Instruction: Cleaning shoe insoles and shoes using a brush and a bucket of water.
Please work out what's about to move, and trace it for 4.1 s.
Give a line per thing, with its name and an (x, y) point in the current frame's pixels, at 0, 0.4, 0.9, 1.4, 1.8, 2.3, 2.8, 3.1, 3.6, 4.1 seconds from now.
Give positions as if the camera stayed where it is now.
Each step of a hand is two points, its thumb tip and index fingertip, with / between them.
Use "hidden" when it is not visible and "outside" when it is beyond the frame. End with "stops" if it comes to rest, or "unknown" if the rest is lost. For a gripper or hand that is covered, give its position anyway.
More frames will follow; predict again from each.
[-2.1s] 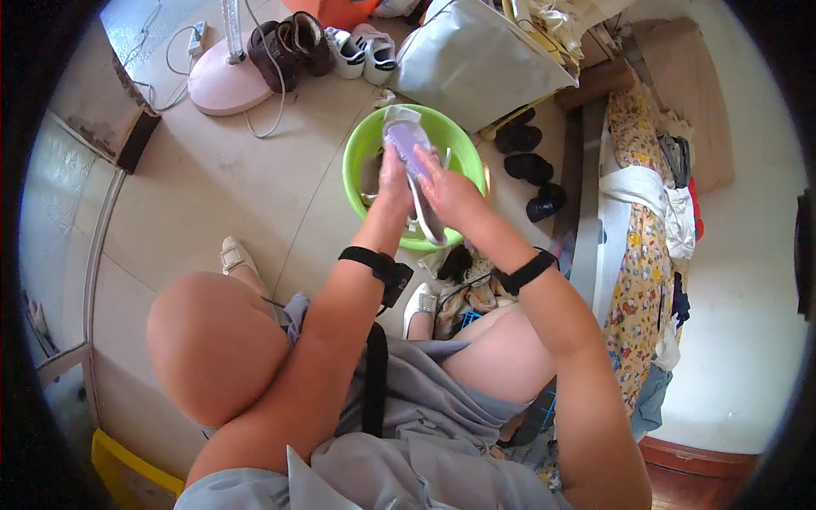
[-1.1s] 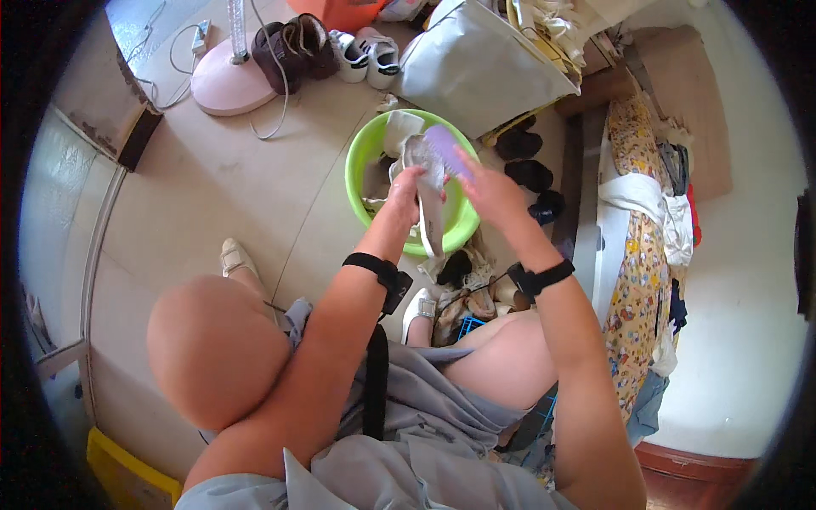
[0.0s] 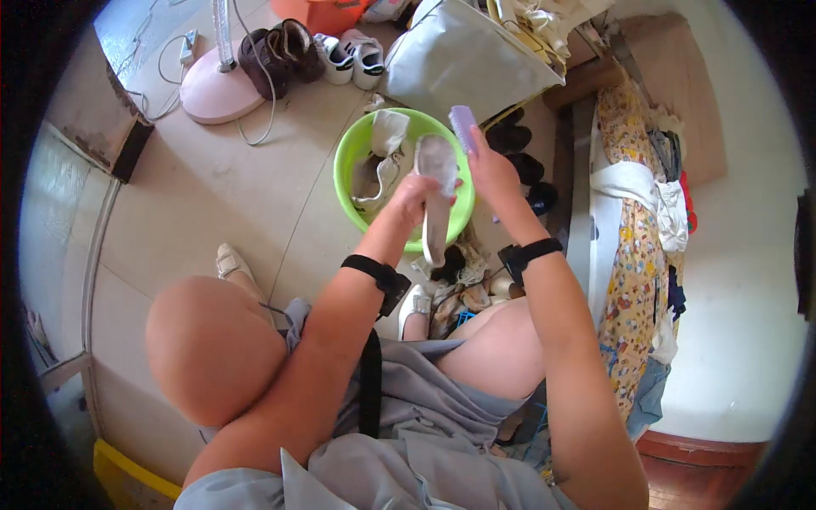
white shoe insole: (436, 194) (403, 183) (402, 163) (415, 169) (414, 173) (412, 159) (405, 145) (370, 136) (391, 137) (443, 129)
purple scrub brush: (469, 139) (411, 170) (441, 156) (433, 148) (425, 158) (453, 169) (441, 161) (398, 178) (408, 173) (430, 145)
left hand: (436, 178)/(443, 161) (402, 151)/(422, 151) (378, 142)/(400, 136) (396, 140)/(415, 140) (393, 143)/(417, 139) (390, 138)/(411, 132) (405, 147)/(423, 144) (361, 141)/(393, 137) (372, 143)/(403, 141) (419, 155)/(436, 164)
right hand: (469, 156)/(472, 130) (436, 190)/(433, 157) (451, 179)/(449, 147) (443, 170)/(442, 137) (437, 183)/(430, 150) (442, 183)/(455, 155) (434, 185)/(449, 151) (414, 202)/(407, 168) (413, 189)/(407, 155) (447, 166)/(445, 135)

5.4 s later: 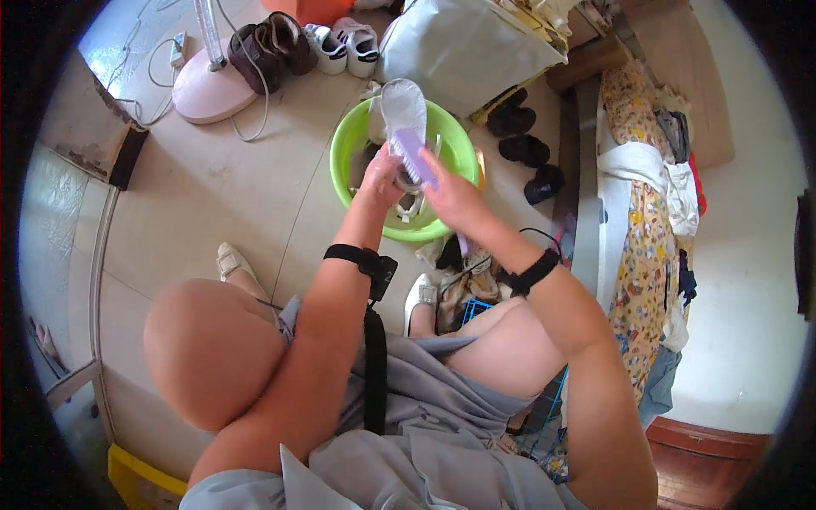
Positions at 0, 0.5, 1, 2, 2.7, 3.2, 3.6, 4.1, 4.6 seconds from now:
white shoe insole: (404, 124) (390, 117) (399, 111) (427, 139) (359, 109) (362, 110) (380, 101) (366, 116) (420, 116)
purple scrub brush: (420, 163) (416, 159) (431, 134) (448, 124) (398, 168) (398, 169) (412, 143) (405, 171) (417, 137)
left hand: (410, 153)/(415, 133) (395, 136)/(401, 125) (402, 127)/(411, 118) (431, 154)/(439, 150) (351, 123)/(378, 119) (358, 123)/(382, 124) (378, 120)/(405, 118) (353, 122)/(383, 120) (397, 132)/(429, 132)
right hand: (430, 185)/(428, 149) (431, 183)/(428, 146) (446, 163)/(440, 127) (455, 141)/(457, 114) (420, 188)/(407, 157) (419, 191)/(404, 159) (422, 168)/(419, 134) (425, 190)/(406, 159) (428, 156)/(424, 124)

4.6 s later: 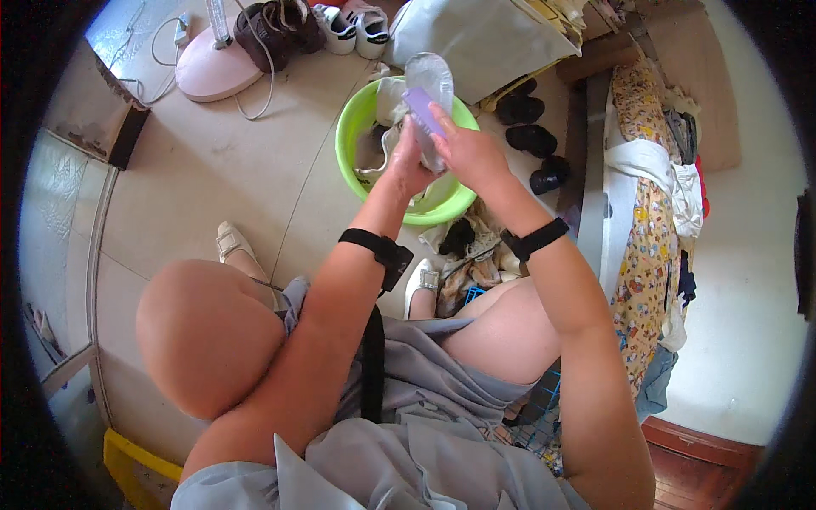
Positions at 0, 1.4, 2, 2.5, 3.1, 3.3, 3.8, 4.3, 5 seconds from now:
white shoe insole: (433, 99) (411, 98) (400, 99) (409, 98) (381, 91) (388, 97) (371, 89) (430, 105) (417, 98)
purple scrub brush: (430, 120) (434, 130) (417, 148) (431, 131) (430, 142) (450, 116) (424, 147) (455, 107) (443, 118)
left hand: (409, 115)/(441, 116) (404, 116)/(423, 116) (393, 113)/(414, 110) (409, 115)/(429, 114) (375, 108)/(394, 103) (387, 111)/(406, 107) (361, 102)/(388, 99) (424, 117)/(444, 115) (411, 115)/(428, 116)
right hand: (440, 140)/(437, 108) (447, 150)/(442, 120) (428, 164)/(430, 131) (443, 150)/(447, 120) (447, 164)/(435, 131) (462, 145)/(455, 111) (443, 174)/(428, 141) (466, 134)/(466, 101) (458, 149)/(450, 115)

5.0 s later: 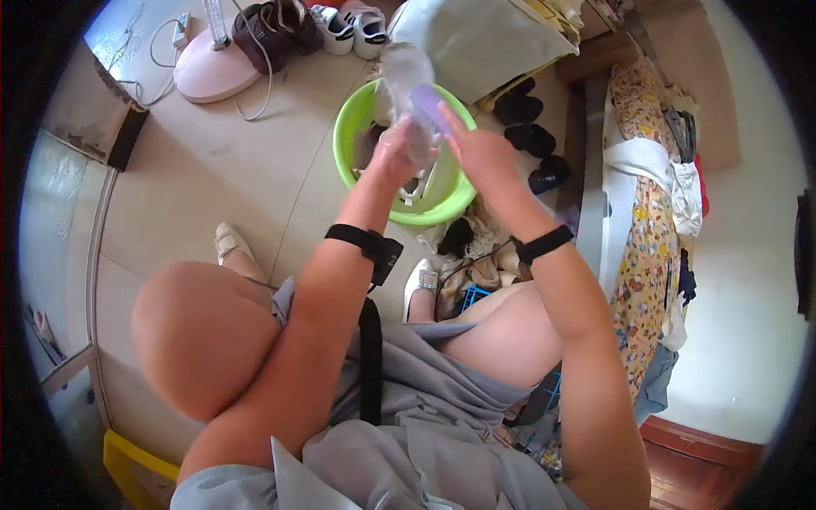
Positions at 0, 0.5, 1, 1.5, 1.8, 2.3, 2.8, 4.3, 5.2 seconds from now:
white shoe insole: (411, 97) (395, 96) (460, 128) (466, 132) (438, 120) (457, 127) (452, 130) (442, 180) (460, 172)
purple scrub brush: (436, 116) (413, 139) (476, 106) (484, 104) (462, 118) (501, 106) (488, 109) (465, 121) (485, 116)
left hand: (404, 113)/(422, 114) (377, 104)/(411, 104) (439, 124)/(464, 133) (439, 125)/(459, 133) (422, 119)/(445, 125) (435, 125)/(455, 135) (430, 125)/(454, 131) (450, 138)/(434, 116) (432, 121)/(435, 128)
right hand: (451, 146)/(443, 113) (430, 164)/(420, 130) (482, 126)/(486, 101) (483, 122)/(487, 94) (470, 135)/(474, 107) (504, 122)/(509, 98) (487, 122)/(494, 99) (455, 143)/(463, 123) (466, 143)/(468, 130)

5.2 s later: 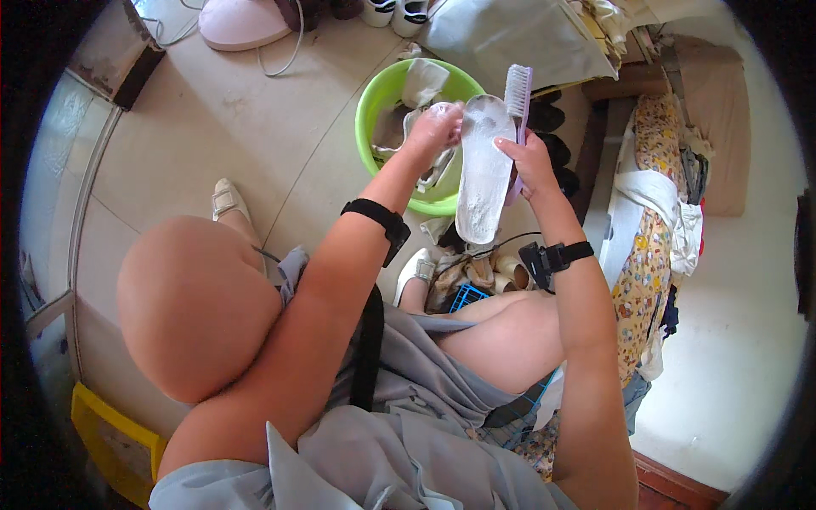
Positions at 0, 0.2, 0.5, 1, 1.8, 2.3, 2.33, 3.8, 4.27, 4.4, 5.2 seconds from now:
white shoe insole: (485, 168) (488, 171) (483, 169) (481, 175) (489, 158) (474, 179) (472, 179) (472, 174) (474, 175) (473, 173) (482, 162)
purple scrub brush: (520, 119) (522, 120) (518, 118) (516, 121) (531, 118) (495, 119) (494, 118) (500, 120) (502, 121) (500, 120) (517, 114)
left hand: (467, 112)/(467, 119) (481, 131)/(472, 128) (467, 114)/(466, 132) (483, 131)/(488, 135) (483, 119)/(484, 123) (465, 112)/(451, 116) (463, 110)/(448, 118) (450, 106)/(450, 107) (441, 103)/(444, 107) (449, 105)/(449, 108) (488, 136)/(490, 137)
right hand: (497, 141)/(499, 129) (499, 141)/(502, 129) (495, 141)/(495, 128) (488, 141)/(490, 131) (519, 121)/(511, 131) (476, 151)/(476, 143) (475, 152)/(473, 142) (479, 146)/(480, 145) (478, 147)/(482, 145) (479, 147)/(482, 145) (494, 129)/(495, 131)

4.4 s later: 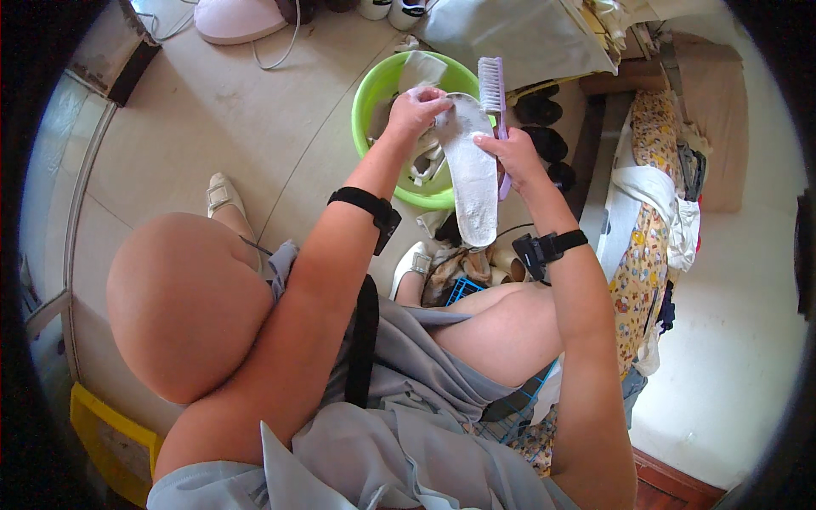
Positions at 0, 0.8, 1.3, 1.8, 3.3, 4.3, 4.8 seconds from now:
white shoe insole: (471, 167) (481, 156) (494, 157) (460, 99) (431, 86) (434, 80) (474, 84)
purple scrub brush: (498, 113) (516, 108) (560, 104) (495, 108) (437, 133) (445, 124) (464, 100)
left hand: (447, 98)/(448, 101) (487, 130)/(489, 131) (500, 151)/(513, 161) (448, 97)/(470, 107) (411, 83)/(450, 89) (419, 81)/(451, 84) (450, 86)/(475, 90)
right hand: (477, 140)/(480, 138) (493, 123)/(494, 125) (537, 109)/(536, 118) (497, 130)/(506, 99) (444, 159)/(446, 121) (452, 155)/(457, 114) (468, 131)/(472, 98)

